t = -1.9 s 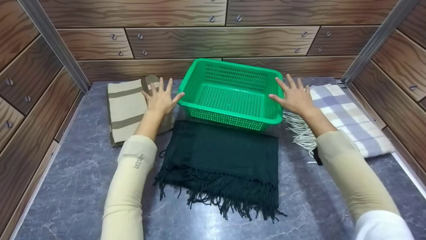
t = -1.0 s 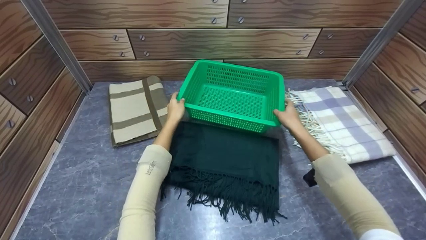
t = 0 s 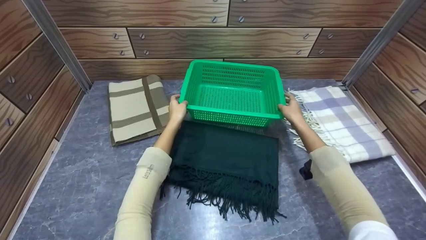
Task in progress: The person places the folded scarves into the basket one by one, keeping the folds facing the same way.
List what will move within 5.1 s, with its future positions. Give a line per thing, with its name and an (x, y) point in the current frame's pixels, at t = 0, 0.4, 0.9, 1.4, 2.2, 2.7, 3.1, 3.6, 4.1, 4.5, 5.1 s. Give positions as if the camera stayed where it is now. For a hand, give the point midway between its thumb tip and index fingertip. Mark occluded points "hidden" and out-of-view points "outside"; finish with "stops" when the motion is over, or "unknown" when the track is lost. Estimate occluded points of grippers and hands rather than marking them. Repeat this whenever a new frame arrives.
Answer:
left hand: (190, 101) (189, 101) (190, 102) (191, 104) (192, 105) (192, 104) (192, 104) (193, 104) (193, 104) (191, 103) (183, 135)
right hand: (287, 104) (288, 106) (289, 106) (289, 104) (287, 105) (289, 106) (288, 106) (289, 106) (289, 106) (292, 103) (287, 131)

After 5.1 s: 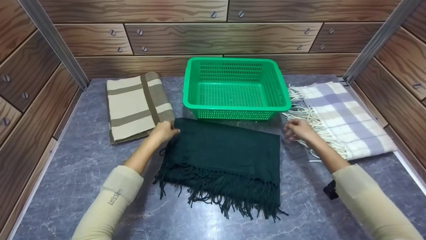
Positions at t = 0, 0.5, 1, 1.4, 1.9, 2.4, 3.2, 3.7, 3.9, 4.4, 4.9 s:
left hand: (184, 134) (185, 144) (185, 146) (185, 146) (184, 146) (182, 144) (182, 143) (182, 140) (181, 139) (183, 142) (184, 144)
right hand: (290, 129) (280, 139) (277, 146) (280, 150) (277, 161) (280, 162) (279, 159) (282, 154) (283, 151) (284, 145) (280, 147)

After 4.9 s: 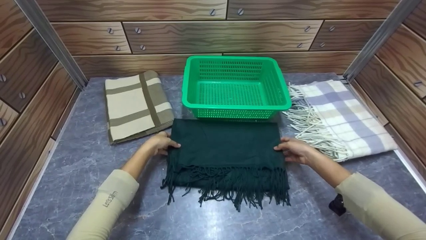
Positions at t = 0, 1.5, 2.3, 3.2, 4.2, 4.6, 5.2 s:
dark green fringed scarf: (226, 159) (226, 155) (227, 151) (226, 146) (230, 124) (231, 115) (233, 107)
left hand: (183, 143) (180, 134) (177, 127) (173, 122) (179, 104) (180, 97) (182, 91)
right hand: (281, 146) (285, 137) (289, 133) (288, 128) (291, 107) (290, 100) (292, 92)

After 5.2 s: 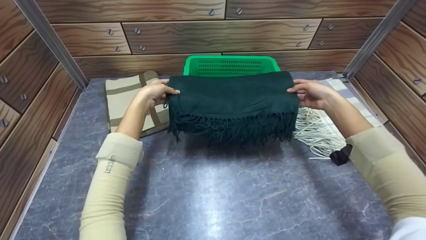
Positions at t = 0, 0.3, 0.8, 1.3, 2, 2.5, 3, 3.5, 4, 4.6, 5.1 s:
dark green fringed scarf: (232, 107) (233, 104) (234, 101) (235, 97) (236, 95) (235, 93) (235, 92) (235, 93) (235, 90) (235, 86) (234, 81)
left hand: (182, 91) (185, 89) (188, 87) (189, 83) (192, 79) (192, 78) (194, 78) (194, 77) (195, 76) (195, 72) (198, 72)
right hand: (291, 91) (290, 88) (291, 87) (290, 83) (288, 80) (286, 77) (285, 76) (285, 76) (284, 74) (283, 70) (280, 71)

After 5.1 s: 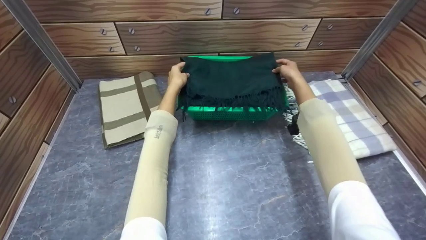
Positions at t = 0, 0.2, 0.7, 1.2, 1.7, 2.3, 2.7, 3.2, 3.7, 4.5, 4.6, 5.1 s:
beige and brown striped scarf: (132, 109) (132, 109) (132, 109) (132, 109) (132, 109) (132, 109) (132, 109) (132, 109) (133, 110) (134, 118) (135, 119) (136, 123)
left hand: (194, 73) (198, 76) (200, 85) (201, 84) (191, 85) (150, 102) (124, 120) unknown
right hand: (278, 72) (275, 75) (273, 79) (273, 82) (266, 83) (218, 104) (188, 128) (178, 127) (178, 125) (175, 127) (173, 130) (177, 134)

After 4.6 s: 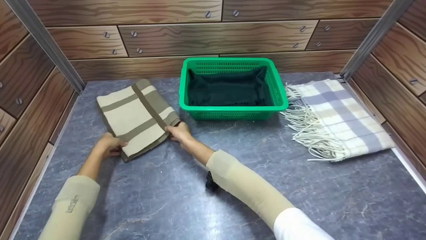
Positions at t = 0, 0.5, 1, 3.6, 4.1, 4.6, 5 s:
beige and brown striped scarf: (138, 119) (139, 123) (140, 125) (145, 143) stops
left hand: (132, 145) (144, 151) (116, 137) (113, 142) (117, 146) (118, 142) (119, 140)
right hand: (175, 130) (179, 134) (176, 139) (196, 139) (195, 142) (196, 143) (199, 143)

